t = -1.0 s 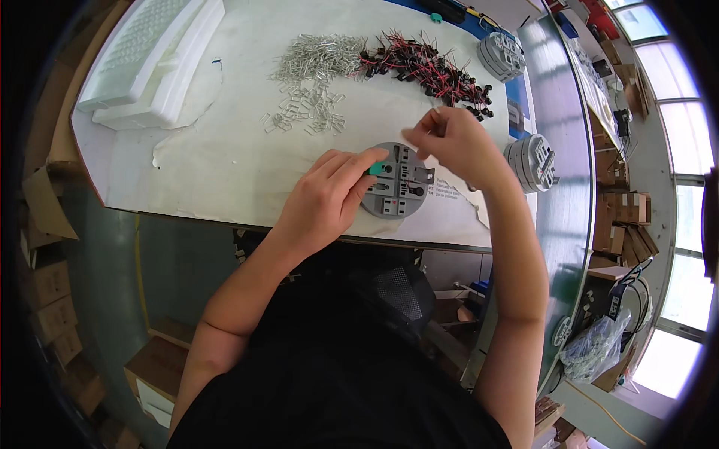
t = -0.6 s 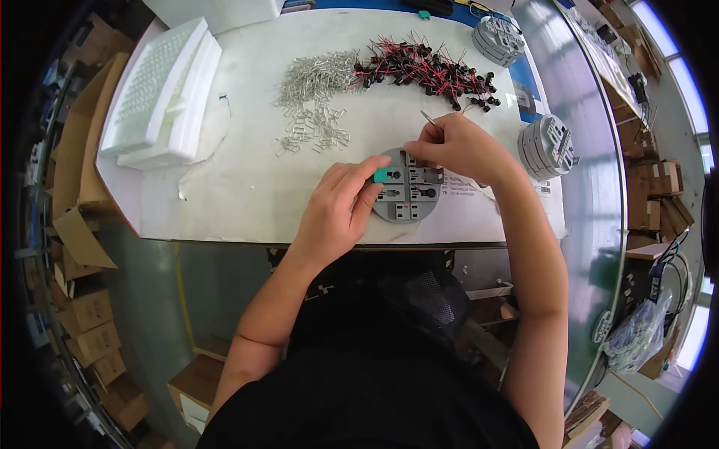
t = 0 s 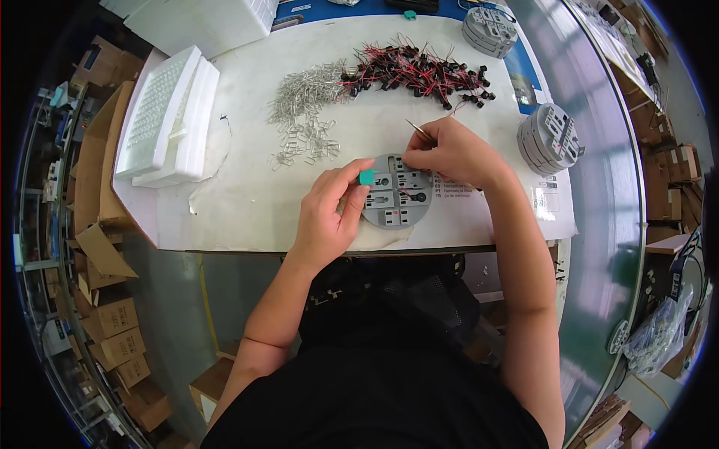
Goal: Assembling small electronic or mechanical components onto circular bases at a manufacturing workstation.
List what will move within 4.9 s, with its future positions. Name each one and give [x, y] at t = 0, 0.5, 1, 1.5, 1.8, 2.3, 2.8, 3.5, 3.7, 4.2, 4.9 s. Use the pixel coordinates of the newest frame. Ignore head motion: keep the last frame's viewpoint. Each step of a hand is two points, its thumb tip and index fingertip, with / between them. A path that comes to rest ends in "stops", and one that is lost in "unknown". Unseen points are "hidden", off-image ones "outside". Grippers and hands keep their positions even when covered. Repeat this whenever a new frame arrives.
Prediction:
gray circular plastic base: [394, 192] [403, 187] [413, 190] [417, 193] [373, 201] [380, 192] [379, 192] [369, 192] [371, 193] [376, 195] [399, 185]
small green block tool: [366, 177] [368, 167] [382, 163] [396, 160] hidden hidden hidden hidden hidden hidden hidden
metal tweezers: [426, 137] [425, 135] [436, 140] [485, 133] hidden hidden hidden hidden hidden hidden hidden
left hand: [367, 187]/[369, 163] [369, 179]/[374, 152] [398, 175]/[402, 155] [420, 227]/[427, 148] [397, 238]/[372, 162] [395, 237]/[377, 165] [397, 238]/[377, 163] [401, 234]/[377, 160] [402, 236]/[377, 162] [398, 235]/[376, 166] [368, 200]/[375, 184]
right hand: [407, 162]/[415, 164] [409, 152]/[412, 163] [413, 130]/[414, 152] [473, 99]/[456, 129] [408, 174]/[434, 192] [401, 196]/[432, 212] [399, 198]/[429, 210] [398, 191]/[424, 196] [395, 194]/[422, 199] [402, 202]/[427, 208] [423, 222]/[430, 193]

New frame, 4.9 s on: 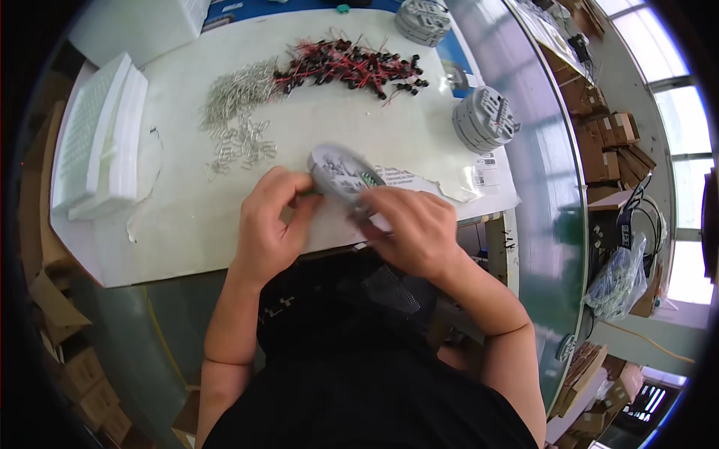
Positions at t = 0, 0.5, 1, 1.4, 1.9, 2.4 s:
gray circular plastic base: [346, 178] [547, 147] [557, 170] stops
gray circular plastic base: [494, 114] [494, 114] [486, 112] [396, 142] [282, 227] [278, 228]
small green block tool: hidden [291, 190] [275, 177] [257, 168] [273, 178] [278, 178]
metal tweezers: hidden hidden [508, 105] [426, 101] [276, 120] [283, 126]
left hand: [308, 200]/[314, 182] [292, 197]/[298, 182] [287, 200]/[289, 178] [299, 215]/[271, 168] [319, 247]/[287, 176] [324, 247]/[294, 176]
right hand: [368, 214]/[373, 183] [560, 144]/[561, 155] [498, 111]/[508, 126] [442, 129]/[452, 140] [277, 146]/[285, 138] [285, 146]/[289, 136]

